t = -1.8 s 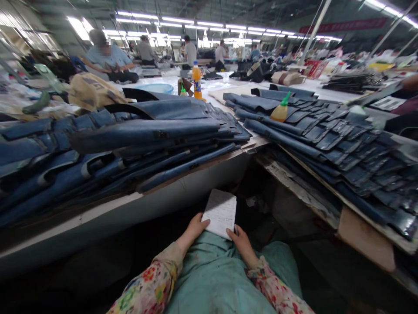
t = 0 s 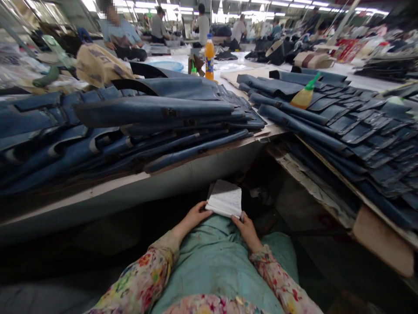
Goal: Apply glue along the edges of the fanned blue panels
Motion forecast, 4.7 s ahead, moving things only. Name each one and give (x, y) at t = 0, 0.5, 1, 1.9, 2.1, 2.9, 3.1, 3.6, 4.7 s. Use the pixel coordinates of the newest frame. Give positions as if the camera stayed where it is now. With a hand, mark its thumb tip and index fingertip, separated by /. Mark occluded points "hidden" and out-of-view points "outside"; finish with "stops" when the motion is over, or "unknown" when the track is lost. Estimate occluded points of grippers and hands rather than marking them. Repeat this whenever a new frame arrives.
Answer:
thin pen: hidden hidden hidden (237, 215) (237, 216) (238, 213) (243, 209) (220, 203) (223, 213)
left hand: (212, 212)/(211, 205) (211, 212)/(208, 209) (211, 208)/(206, 211) (215, 205)/(207, 194) (214, 207)/(206, 196) (214, 210)/(213, 208) stops
right hand: (232, 216)/(231, 213) (230, 218)/(229, 216) (227, 215)/(227, 214) (227, 215)/(227, 213) (228, 216)/(230, 213) (229, 214)/(229, 214) (244, 203)/(242, 206) (225, 199)/(219, 203) (216, 211)/(215, 213)

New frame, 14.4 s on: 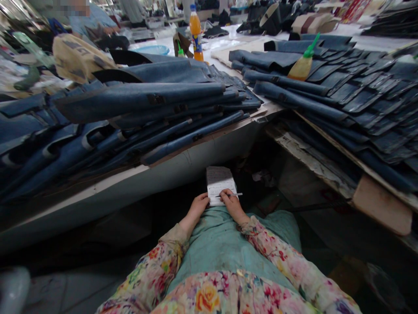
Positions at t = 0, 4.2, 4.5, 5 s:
thin pen: (229, 194) (188, 197) (150, 198) (45, 201)
right hand: (222, 193)/(221, 196) (188, 204)/(190, 201) (160, 219)/(161, 222) (192, 198)/(190, 188)

